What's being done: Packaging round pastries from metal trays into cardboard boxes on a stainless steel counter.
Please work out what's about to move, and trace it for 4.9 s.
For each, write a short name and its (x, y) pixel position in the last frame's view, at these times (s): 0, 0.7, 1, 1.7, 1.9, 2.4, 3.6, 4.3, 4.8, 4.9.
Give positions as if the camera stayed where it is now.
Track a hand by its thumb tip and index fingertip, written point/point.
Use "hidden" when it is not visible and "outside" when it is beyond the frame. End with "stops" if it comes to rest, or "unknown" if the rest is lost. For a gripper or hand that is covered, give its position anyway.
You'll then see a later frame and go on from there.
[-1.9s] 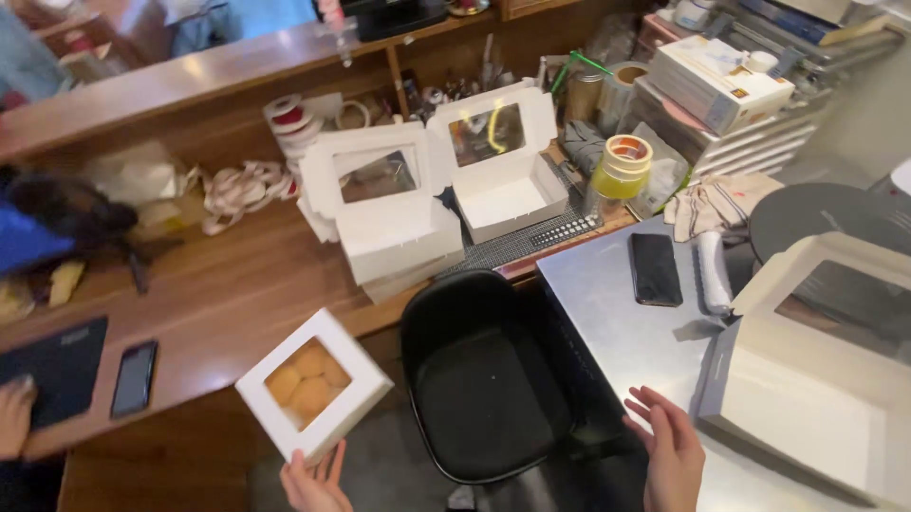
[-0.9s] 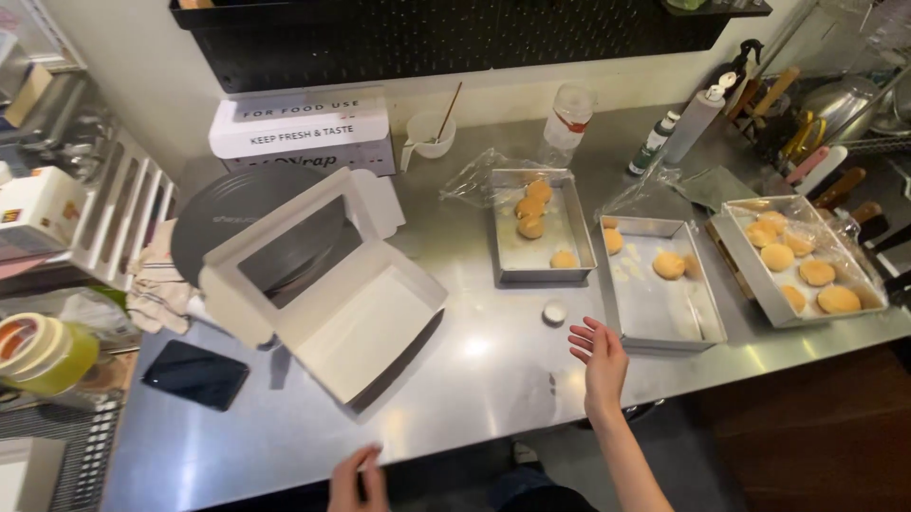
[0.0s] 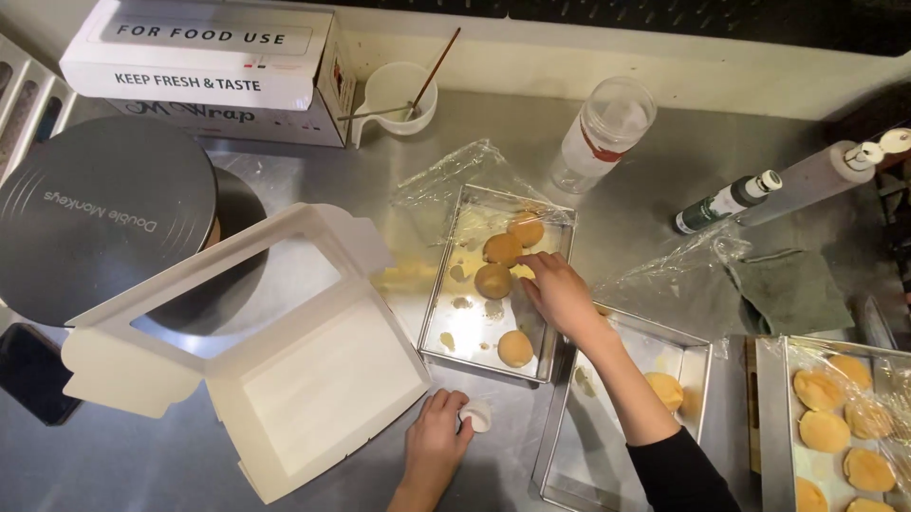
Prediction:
open white cardboard box with window lid: (285, 356) (285, 356) (285, 356) (285, 356) (285, 356) (285, 356) (285, 356) (303, 341) (300, 352) (293, 351)
round golden pastry: (595, 333) (595, 333) (592, 329) (583, 321) (581, 325) (583, 351) (281, 463) (283, 380) (248, 376) (250, 380)
small white paper liner: hidden hidden hidden (433, 437) (414, 455) (384, 486) (215, 476) hidden hidden hidden
left hand: (468, 423)/(467, 407) (449, 413)/(447, 411) (445, 411)/(446, 405) (424, 444)/(425, 420) (416, 450)/(413, 436) (379, 481)/(386, 471) (208, 478)/(245, 445) (213, 419)/(203, 407) (218, 425)/(208, 411) (182, 429)/(161, 442)
right hand: (525, 282)/(518, 262) (589, 346)/(596, 331) (586, 356)/(618, 330) (573, 339)/(605, 319) (570, 343)/(607, 315) (590, 382)/(576, 345) outside/(210, 473) (263, 409)/(243, 376) (216, 421)/(221, 368) (232, 432)/(241, 397)

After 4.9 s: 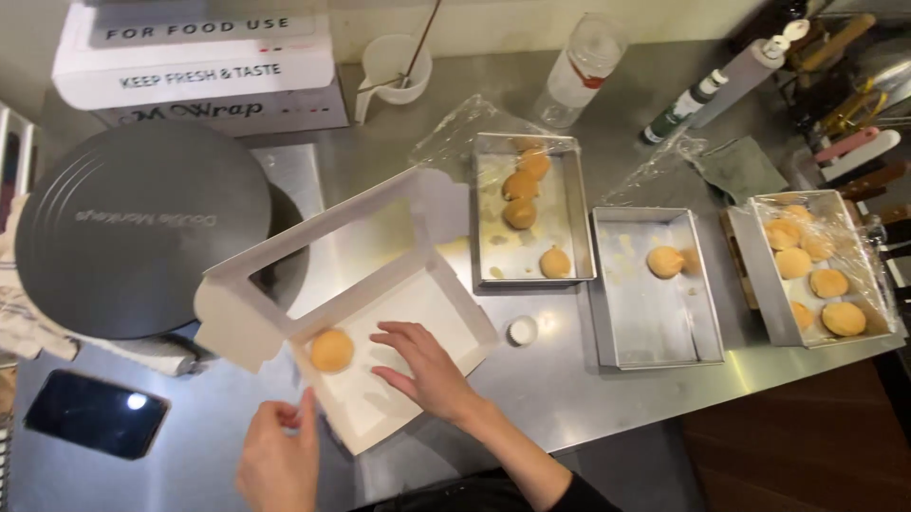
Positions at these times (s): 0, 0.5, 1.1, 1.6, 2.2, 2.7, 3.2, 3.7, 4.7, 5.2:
round golden pastry: (843, 319) (843, 319) (843, 319) (843, 319) (760, 271) (759, 259) (759, 259) (759, 259) hidden hidden
metal tray of pastries: (811, 270) (811, 270) (811, 270) (792, 281) (675, 300) (657, 302) (687, 299) stops
clear plastic wrap sheet: (843, 245) (843, 245) (860, 257) (862, 252) (667, 253) (654, 257) (658, 255) (656, 249) (665, 222) (665, 222)
small white paper liner: hidden hidden hidden hidden hidden hidden (625, 369) (606, 373) (579, 346) (573, 362)
left hand: (309, 397)/(290, 415) (518, 325)/(516, 307) (495, 324)/(487, 317) (507, 325)/(496, 330) (516, 320)/(508, 332) (498, 355)/(508, 318) (623, 356)/(617, 357) (607, 365)/(608, 364) (581, 343)/(578, 336) (572, 357)/(572, 352)
right hand: (375, 371)/(373, 340) (728, 269)/(708, 270) (896, 297)/outside (878, 336)/(872, 349) (782, 284)/(784, 302) (769, 265)/(761, 251) (635, 328)/(632, 329) (624, 332)/(629, 333) (725, 267)/(716, 262) (736, 266)/(720, 264)

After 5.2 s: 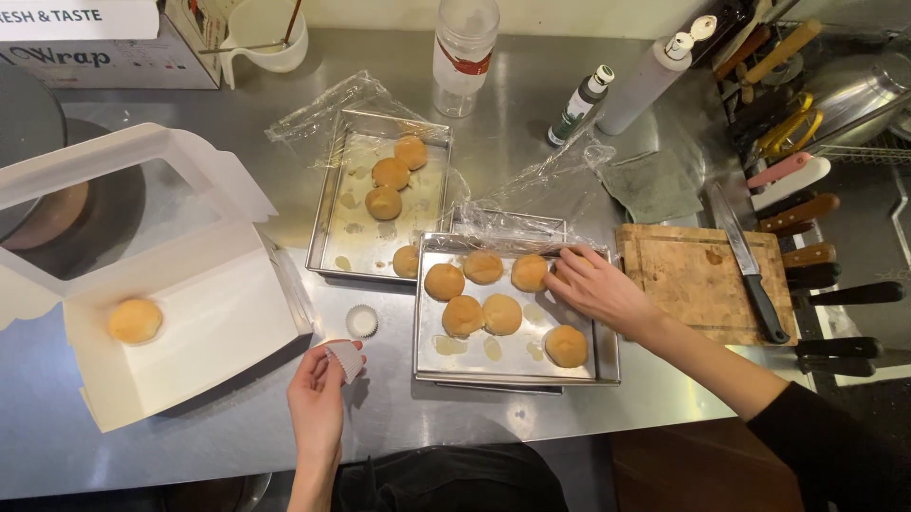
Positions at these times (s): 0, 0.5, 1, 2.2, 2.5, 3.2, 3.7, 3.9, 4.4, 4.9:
round golden pastry: hidden (540, 316) (519, 350) (230, 402) (159, 423) (54, 423) (95, 362) (144, 349) (154, 356) (151, 353)
small white paper liner: (344, 360) (347, 355) (343, 364) (254, 398) (141, 425) (41, 429) (75, 368) hidden hidden hidden
left hand: (343, 355)/(348, 349) (341, 347)/(351, 345) (338, 357)/(348, 353) (257, 377)/(287, 363) (135, 407)/(184, 403) (56, 412)/(94, 377) (85, 375)/(71, 334) (27, 367)/(20, 343) (95, 384)/(88, 357) (32, 377)/outside
right hand: (576, 280)/(555, 276) (535, 320)/(532, 298) (513, 372)/(503, 340) (231, 432)/(228, 368) (159, 453)/(116, 409) (82, 447)/(16, 401) (130, 391)/(107, 340) (140, 373)/(156, 333) (164, 379)/(170, 342) (124, 377)/(154, 325)

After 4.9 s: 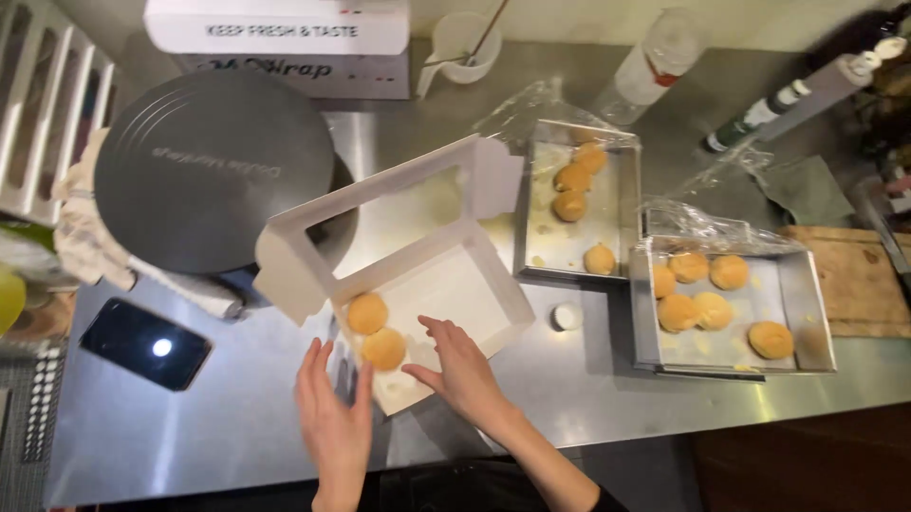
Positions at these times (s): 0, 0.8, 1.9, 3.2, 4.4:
metal tray of pastries: (729, 307) (729, 307) (715, 304) (839, 287) (839, 287)
clear plastic wrap sheet: (712, 230) (712, 230) (714, 233) outside hidden
small white paper liner: hidden hidden hidden (618, 329) (506, 383)
left hand: (366, 368)/(326, 344) (560, 316)/(556, 322) (564, 327)/(554, 335) (616, 324)/(609, 319) (497, 371)/(499, 366)
right hand: (405, 370)/(421, 322) (727, 172)/(714, 165) (821, 327)/(837, 349) (717, 298)/(714, 260) (719, 293)/(707, 266)

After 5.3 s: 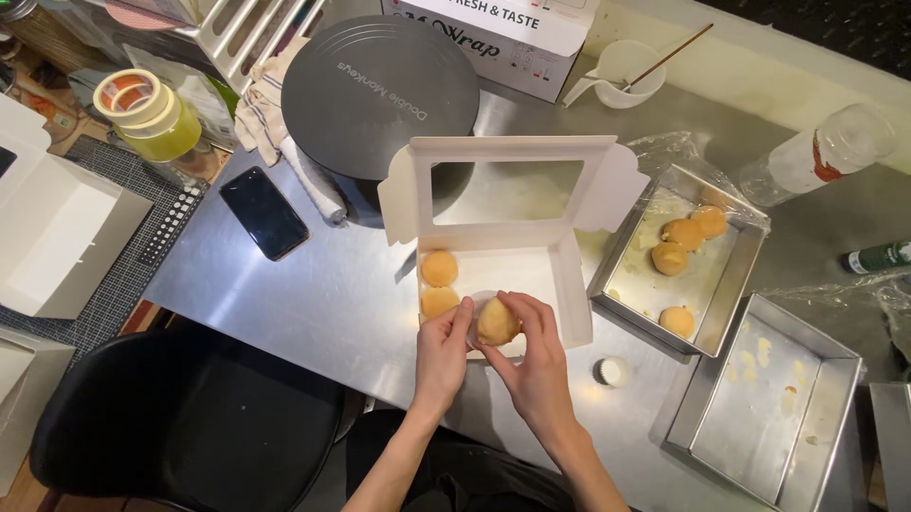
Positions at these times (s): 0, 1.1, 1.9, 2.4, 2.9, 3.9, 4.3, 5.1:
open white cardboard box with window lid: (501, 256) (501, 256) (501, 256) (511, 250) (503, 238) stops
round golden pastry: (438, 302) (447, 307) (446, 294) (445, 284) (446, 288) (456, 302) (460, 301) (481, 250)
round golden pastry: (495, 321) (477, 310) (459, 315) (485, 311) (514, 277) stops
left hand: (467, 299)/(459, 338) (457, 288)/(454, 256) (449, 281)/(458, 263) (424, 293)/(426, 256) (464, 285)/(468, 293) (427, 310)/(427, 287) (429, 278)/(434, 261) (450, 303)/(423, 265)
right hand: (482, 342)/(502, 298) (480, 342)/(480, 298) (450, 338)/(467, 300) (482, 333)/(498, 288) (472, 276)/(473, 263) (458, 323)/(469, 287) (460, 329)/(468, 275) (471, 271)/(487, 229)

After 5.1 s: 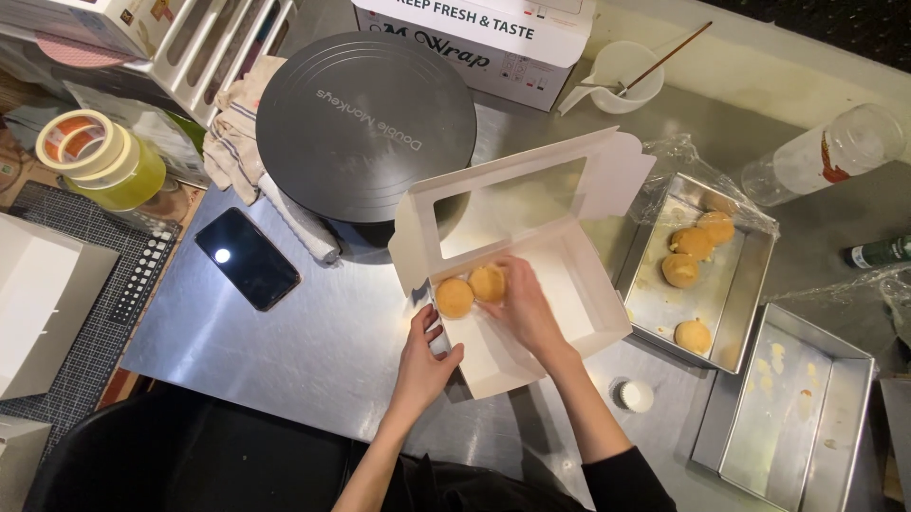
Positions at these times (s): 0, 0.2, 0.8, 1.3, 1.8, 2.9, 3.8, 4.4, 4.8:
round golden pastry: (527, 308) (527, 306) (466, 328) (468, 333) (462, 326) stops
small white paper liner: hidden hidden hidden hidden hidden hidden hidden (654, 382) (626, 393)
left hand: (464, 350)/(428, 307) (464, 346)/(426, 309) (460, 345)/(427, 306) (457, 345)/(426, 303) (455, 344)/(424, 309) (474, 343)/(477, 343) (598, 391)/(612, 375) (645, 378)/(650, 371) (615, 387)/(619, 376)
right hand: (480, 308)/(494, 264) (522, 332)/(530, 294) (461, 348)/(472, 309) (466, 356)/(476, 322) (470, 339)/(483, 325) (604, 351)/(597, 354) (738, 256)/(741, 230) (713, 281)/(689, 258) (682, 264)/(676, 264)

